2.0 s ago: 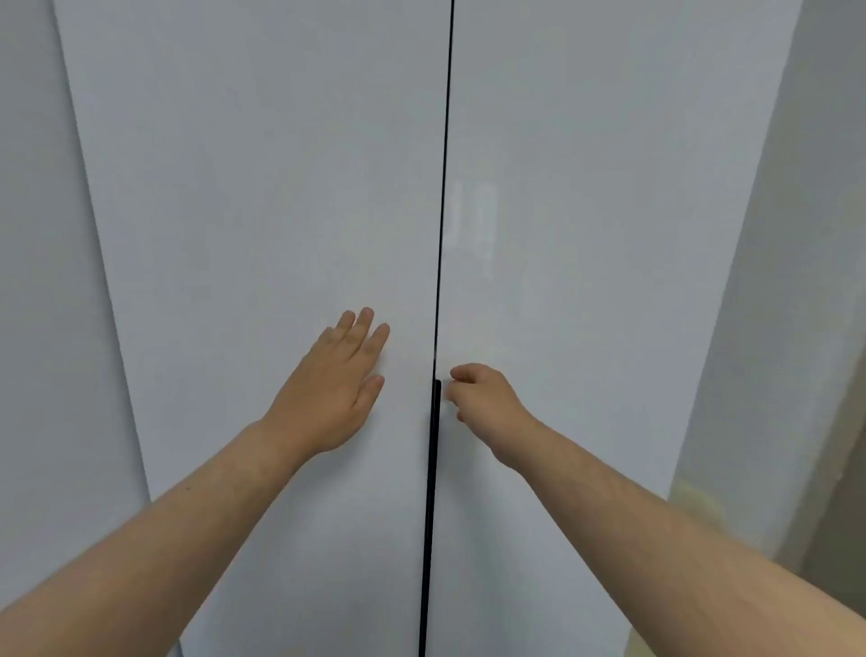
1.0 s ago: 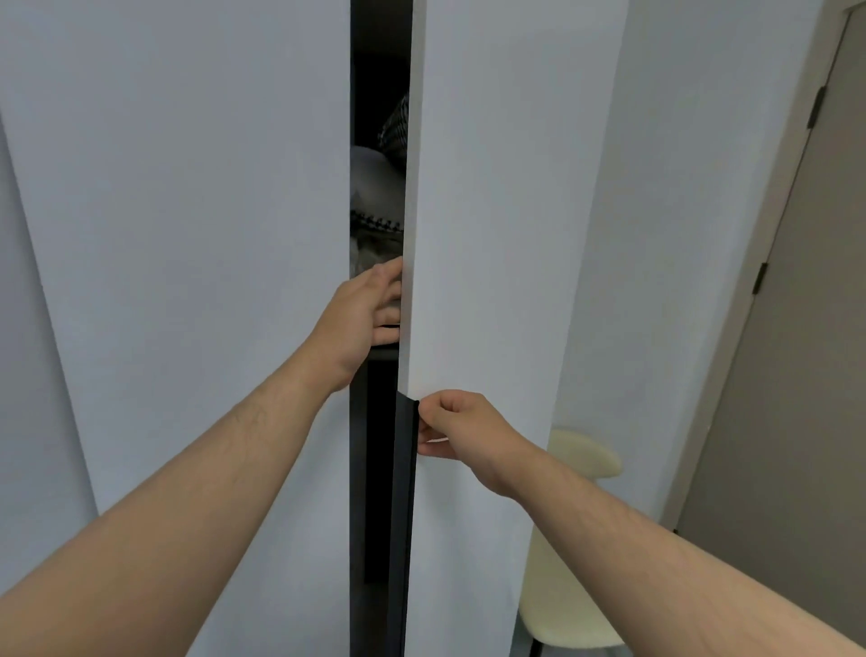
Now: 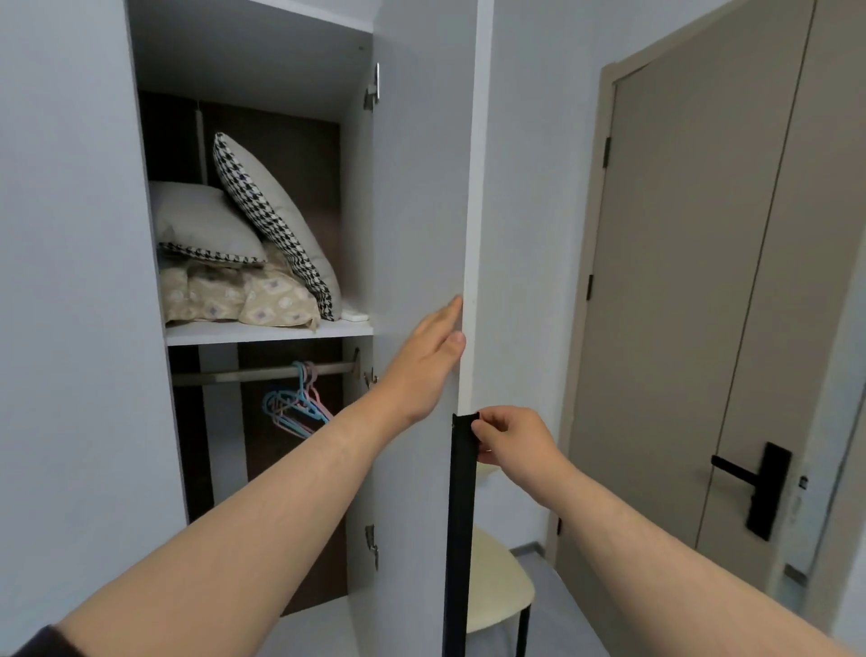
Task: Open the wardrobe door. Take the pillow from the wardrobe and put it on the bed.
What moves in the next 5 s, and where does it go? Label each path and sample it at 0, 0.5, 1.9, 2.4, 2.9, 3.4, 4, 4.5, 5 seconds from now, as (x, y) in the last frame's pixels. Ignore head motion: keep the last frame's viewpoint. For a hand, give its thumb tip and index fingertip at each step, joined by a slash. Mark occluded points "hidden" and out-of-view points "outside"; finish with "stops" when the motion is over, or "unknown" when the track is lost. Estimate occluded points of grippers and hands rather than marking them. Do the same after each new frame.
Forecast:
white wardrobe door with black handle: (422, 352) (409, 277) stops
plain white wardrobe door: (78, 339) (78, 339) outside outside outside outside outside hidden hidden
left hand: (461, 329)/(454, 295) (295, 280)/(290, 243) (119, 288)/(71, 210) outside outside outside outside (283, 158)/(274, 147) (265, 179)/(245, 174)
right hand: (477, 423)/(470, 441) (387, 312)/(383, 281) (230, 328)/(244, 304) (10, 245)/outside outside outside (184, 232)/(178, 226) (331, 241)/(327, 248) (326, 236)/(333, 253)

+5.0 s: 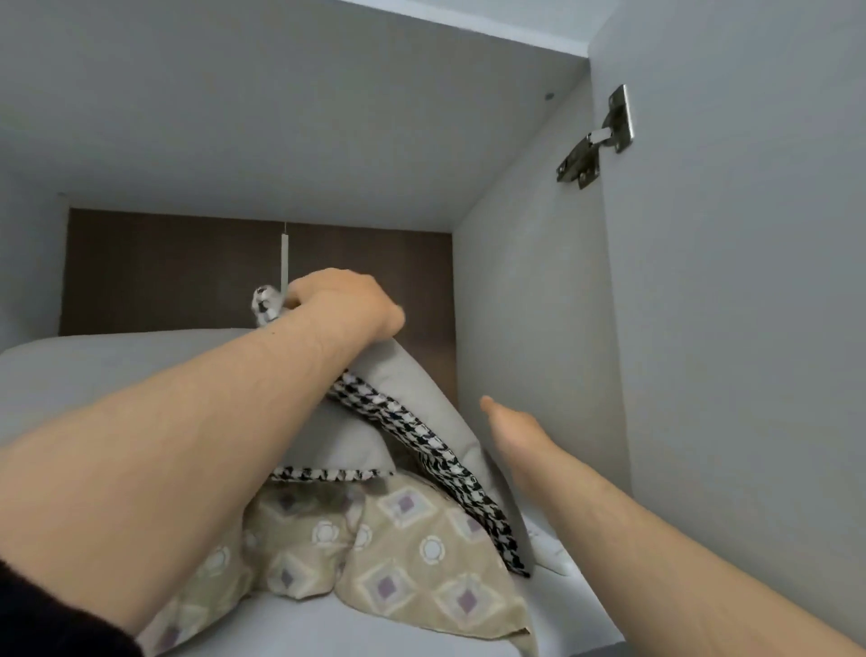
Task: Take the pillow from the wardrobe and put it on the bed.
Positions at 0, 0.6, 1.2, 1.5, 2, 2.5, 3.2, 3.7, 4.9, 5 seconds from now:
grey houndstooth pillow: (406, 400) (370, 421) (257, 374) (161, 501) hidden hidden hidden hidden hidden hidden
left hand: (389, 311)/(351, 306) (343, 358)/(286, 347) (32, 294)/outside outside unknown
right hand: (485, 399)/(489, 423) (427, 439)/(453, 461) (390, 359)/(425, 359) (287, 471)/(352, 469) unknown

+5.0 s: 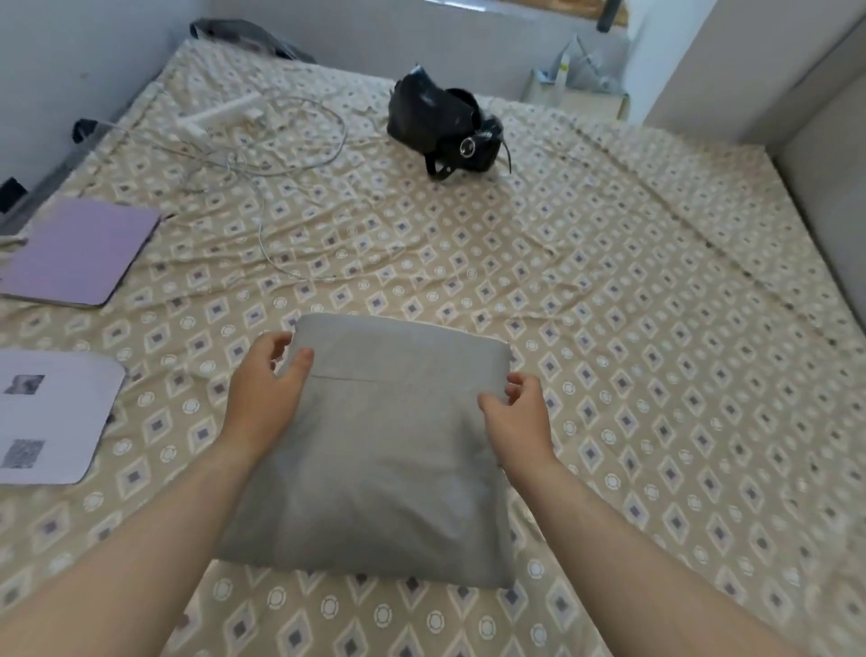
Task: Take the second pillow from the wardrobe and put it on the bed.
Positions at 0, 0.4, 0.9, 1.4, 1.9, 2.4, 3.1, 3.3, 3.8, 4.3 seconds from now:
grey houndstooth pillow: (386, 447) (394, 482) stops
left hand: (305, 349)/(292, 334) (492, 56)/(466, 31) unknown
right hand: (481, 395)/(503, 376) (820, 173)/(840, 136) unknown

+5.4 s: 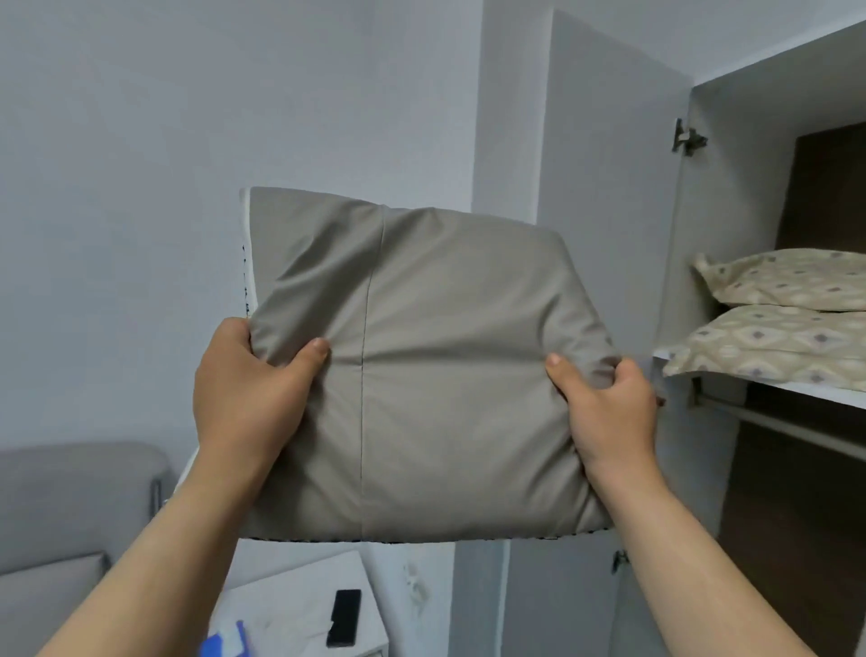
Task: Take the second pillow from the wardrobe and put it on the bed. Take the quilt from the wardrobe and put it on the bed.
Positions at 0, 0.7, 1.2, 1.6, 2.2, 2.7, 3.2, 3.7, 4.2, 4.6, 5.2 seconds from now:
grey houndstooth pillow: (426, 377) outside hidden hidden hidden hidden hidden hidden hidden hidden hidden
right hand: (552, 357)/(575, 368) outside unknown

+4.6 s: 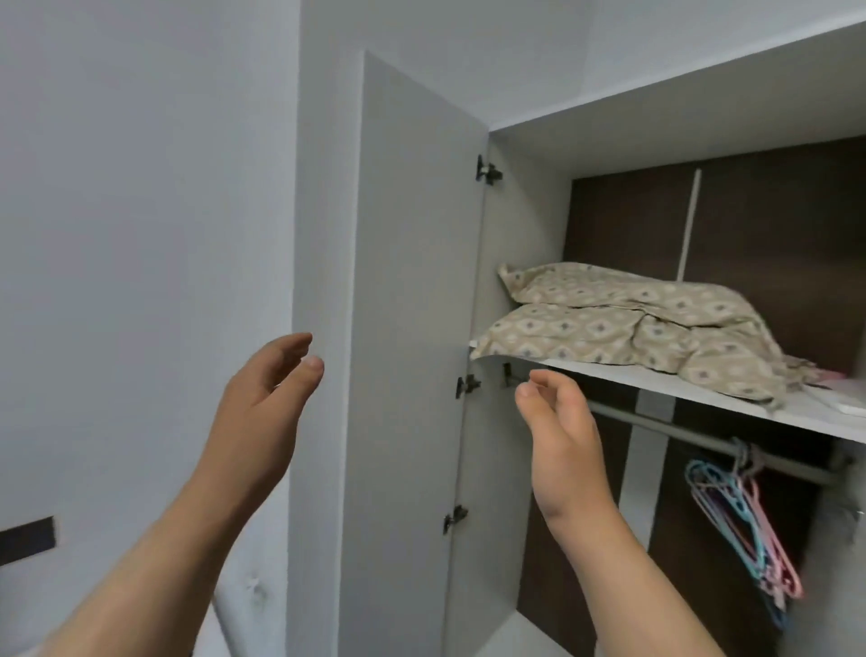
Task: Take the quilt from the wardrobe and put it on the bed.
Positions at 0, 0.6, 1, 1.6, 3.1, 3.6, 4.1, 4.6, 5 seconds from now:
beige diamond-patterned quilt: (629, 293) (629, 293) (629, 293) (638, 293) (621, 275) (515, 288) (229, 291) outside outside
left hand: (319, 359)/(317, 326) (491, 289)/(492, 278) (566, 276)/(561, 268) (591, 264)/(574, 272) (561, 234)/(552, 236) (442, 233)/(428, 243) (62, 218)/(47, 225) outside outside
right hand: (517, 383)/(523, 365) (614, 315)/(632, 306) (678, 302)/(697, 298) (717, 276)/(756, 292) (730, 270)/(746, 273) (624, 285)/(639, 290) (375, 282)/(393, 278) (66, 293)/(98, 296) outside

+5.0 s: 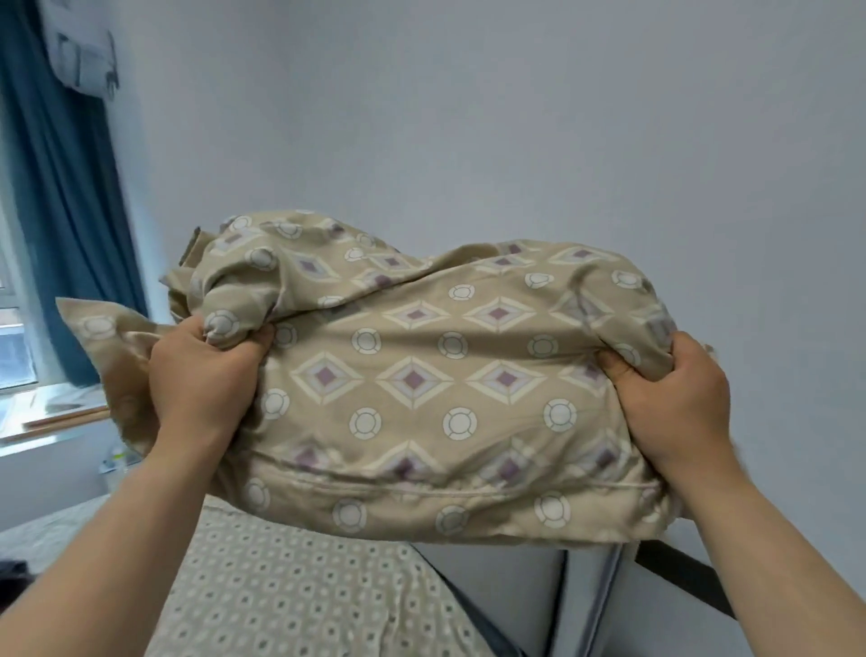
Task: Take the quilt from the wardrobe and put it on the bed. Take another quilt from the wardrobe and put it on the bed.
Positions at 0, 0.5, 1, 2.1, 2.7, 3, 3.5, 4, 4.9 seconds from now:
beige diamond-patterned quilt: (426, 393) (257, 441) (250, 556) outside hidden hidden hidden hidden hidden
left hand: (261, 323)/(248, 341) (127, 440)/(121, 455) (144, 595)/(136, 616) (88, 612)/(67, 613) outside unknown
right hand: (597, 350)/(629, 358) (368, 403)/(383, 404) (327, 510)/(335, 504) (202, 554)/(215, 529) outside unknown

